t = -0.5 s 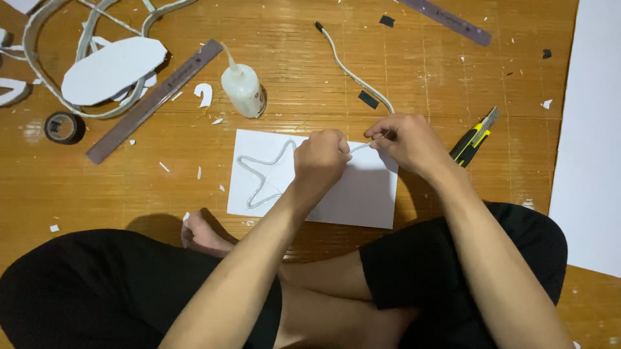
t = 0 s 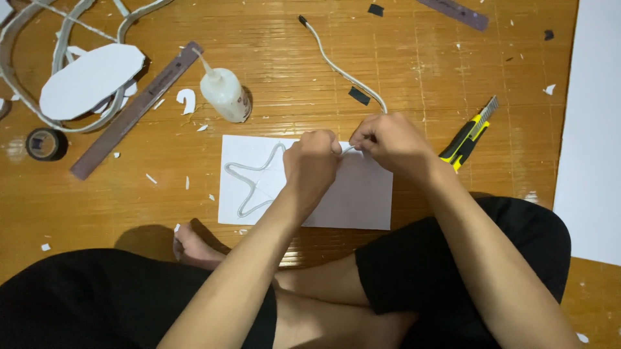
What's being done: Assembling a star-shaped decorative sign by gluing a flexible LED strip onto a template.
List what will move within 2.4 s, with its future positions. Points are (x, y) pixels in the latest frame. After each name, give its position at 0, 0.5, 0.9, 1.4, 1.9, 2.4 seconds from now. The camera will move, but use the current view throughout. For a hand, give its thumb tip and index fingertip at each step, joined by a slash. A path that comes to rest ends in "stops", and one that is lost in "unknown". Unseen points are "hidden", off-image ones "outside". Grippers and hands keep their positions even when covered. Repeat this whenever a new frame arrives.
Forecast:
white rectangular star template board: (307, 182) (307, 182) (307, 182) (307, 182) (314, 195) (318, 202)
right hand: (361, 147)/(357, 149) (386, 144)/(381, 134) (383, 140)/(370, 134) (368, 145)/(360, 132) (359, 141)/(350, 128) (359, 140)/(348, 128)

